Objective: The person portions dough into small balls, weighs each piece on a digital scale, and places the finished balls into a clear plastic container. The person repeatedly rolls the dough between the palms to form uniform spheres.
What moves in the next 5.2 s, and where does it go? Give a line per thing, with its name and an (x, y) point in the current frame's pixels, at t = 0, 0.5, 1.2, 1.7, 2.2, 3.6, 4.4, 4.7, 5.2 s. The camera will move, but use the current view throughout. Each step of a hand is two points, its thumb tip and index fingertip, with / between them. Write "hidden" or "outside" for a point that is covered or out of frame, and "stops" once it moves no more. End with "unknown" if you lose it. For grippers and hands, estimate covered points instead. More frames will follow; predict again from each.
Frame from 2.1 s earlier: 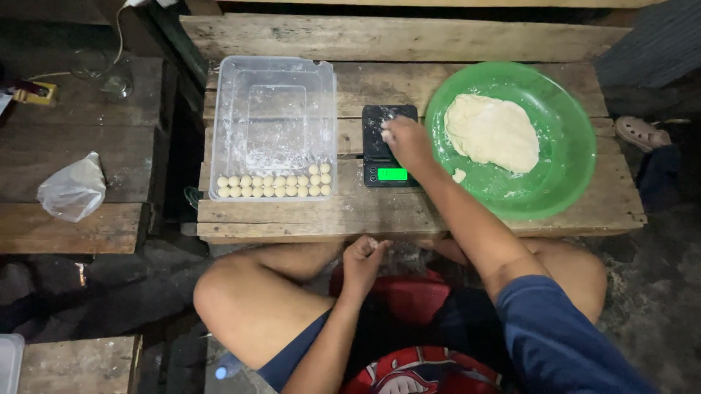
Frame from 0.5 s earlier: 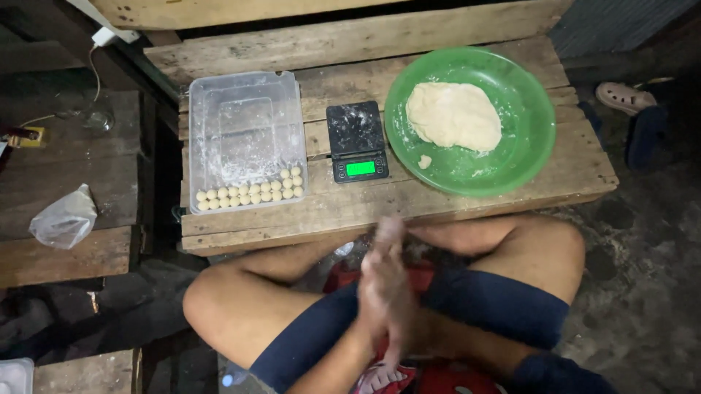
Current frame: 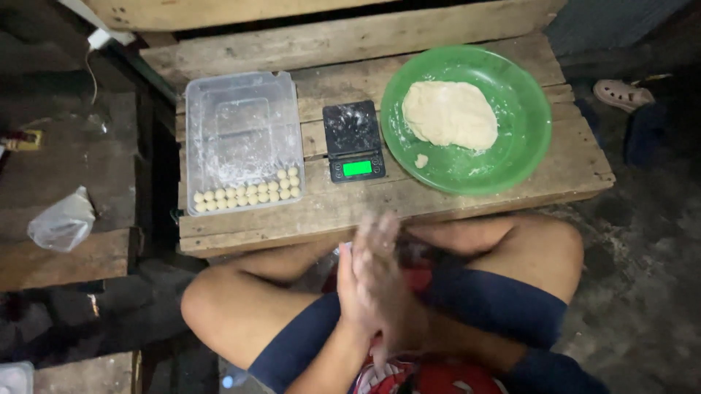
left hand: (380, 263)/(384, 257) (391, 264)/(395, 247) (396, 269)/(395, 239) (386, 303)/(381, 263) (375, 243)/(393, 246) (271, 176)/(260, 177) (265, 179)/(262, 168) (265, 183)/(264, 182) (264, 187)/(268, 178)
right hand: (396, 285)/(401, 230) (400, 276)/(407, 231) (390, 276)/(395, 225) (385, 260)/(391, 237) (372, 270)/(386, 225) (392, 253)/(405, 216) (387, 248)/(397, 214) stops

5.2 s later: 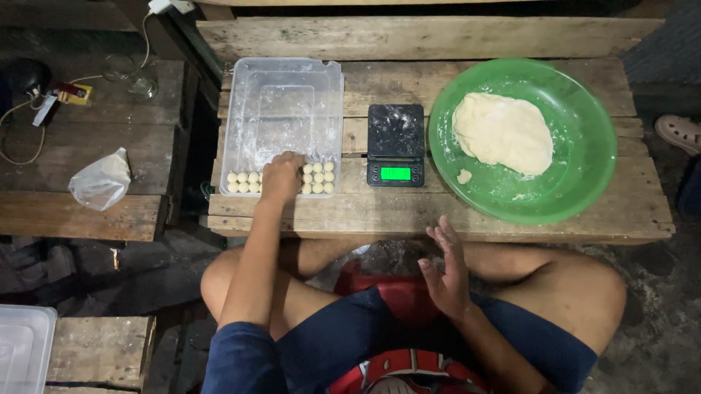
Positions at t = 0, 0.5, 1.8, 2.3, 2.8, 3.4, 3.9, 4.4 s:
small lump of dough: (464, 176) (464, 176) (464, 176) (464, 176) (464, 176) (464, 176) (465, 178) (422, 217)
left hand: (299, 173)/(304, 165) (292, 157)/(290, 159) (276, 185)/(272, 173) (292, 164)/(278, 167) (264, 158)/(261, 168) (307, 189)/(304, 199) (373, 246)/(378, 246) (390, 227)/(403, 221)
right hand: (422, 260)/(438, 228) (427, 257)/(443, 226) (423, 253)/(433, 225) (425, 252)/(434, 225) (426, 249)/(434, 224) (457, 214)/(468, 198) (472, 187)/(469, 180) (418, 224)/(424, 209)

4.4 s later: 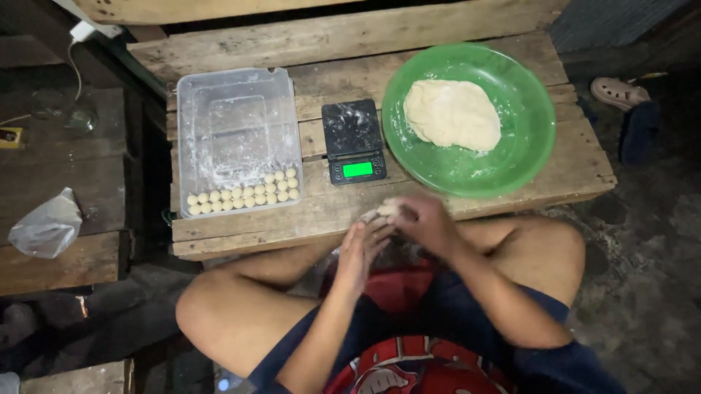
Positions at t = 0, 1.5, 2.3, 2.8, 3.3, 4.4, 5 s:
small lump of dough: (389, 209) hidden (366, 266) (370, 244) (370, 240) (343, 241) (337, 234)
left hand: (360, 224)/(372, 215) (360, 240)/(374, 215) (358, 246)/(365, 213) (371, 250)/(368, 244) (368, 246)/(363, 255) (351, 239)/(341, 251) (347, 234)/(332, 238)
right hand: (386, 216)/(390, 201) (384, 235)/(393, 200) (368, 273)/(364, 251) (370, 250)/(374, 226) (377, 241)/(372, 225) (350, 126)/(351, 119) (354, 137)/(355, 134)

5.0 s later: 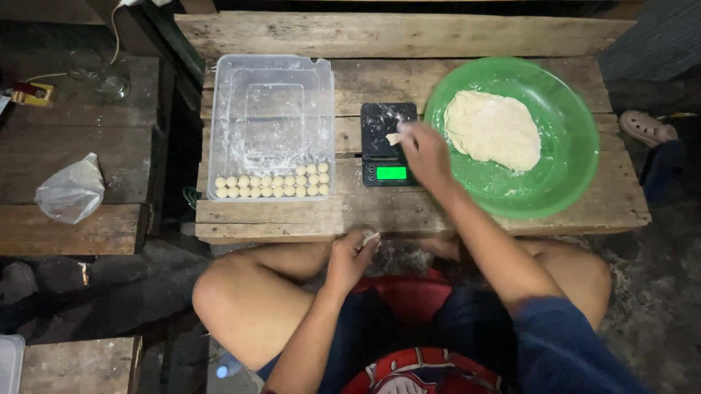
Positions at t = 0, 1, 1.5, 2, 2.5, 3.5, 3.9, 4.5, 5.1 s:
small lump of dough: (370, 238) (403, 259) (402, 264) (392, 257) (352, 236) (366, 243) (389, 260) (387, 254) (381, 247)
left hand: (379, 239)/(363, 241) (412, 264)/(406, 261) (403, 267)/(397, 244) (396, 258)/(393, 254) (364, 236)/(360, 240) (375, 241)/(355, 219) (381, 247)/(386, 231) (376, 247)/(384, 245) (382, 251)/(383, 250)
right hand: (396, 141)/(395, 138) (417, 257)/(412, 252) (407, 269)/(411, 261) (406, 259)/(409, 260) (403, 136)/(405, 138) (393, 199)/(387, 178) (388, 266)/(390, 254) (391, 258)/(390, 253) (390, 258)/(391, 244)

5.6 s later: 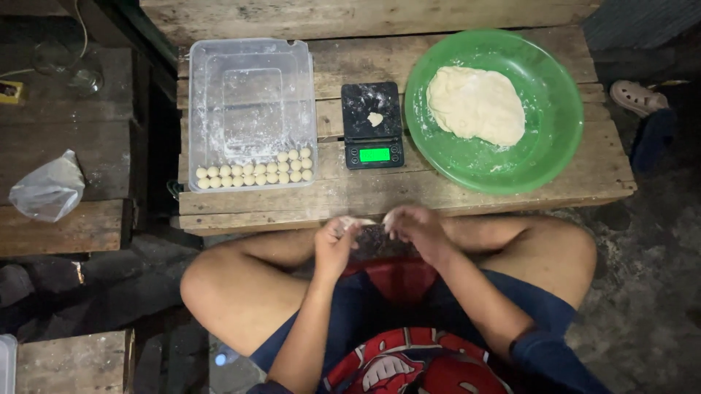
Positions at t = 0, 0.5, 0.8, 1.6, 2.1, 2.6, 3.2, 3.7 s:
small lump of dough: (360, 222) (350, 221) (347, 219) (374, 239) (374, 233) (375, 232) (371, 229) (330, 220)
left hand: (357, 224)/(358, 227) (355, 223)/(355, 227) (352, 220)/(351, 225) (375, 239)/(367, 212) (379, 242)/(379, 232) (375, 236)/(377, 228) (371, 234)/(370, 232) (339, 219)/(336, 230)
right hand: (389, 218)/(387, 217) (388, 110)/(389, 112) (381, 119)/(383, 114) (376, 243)/(376, 234) (379, 241)/(382, 233) (378, 238)/(382, 233) (378, 233)/(381, 229) (406, 169)/(395, 167)

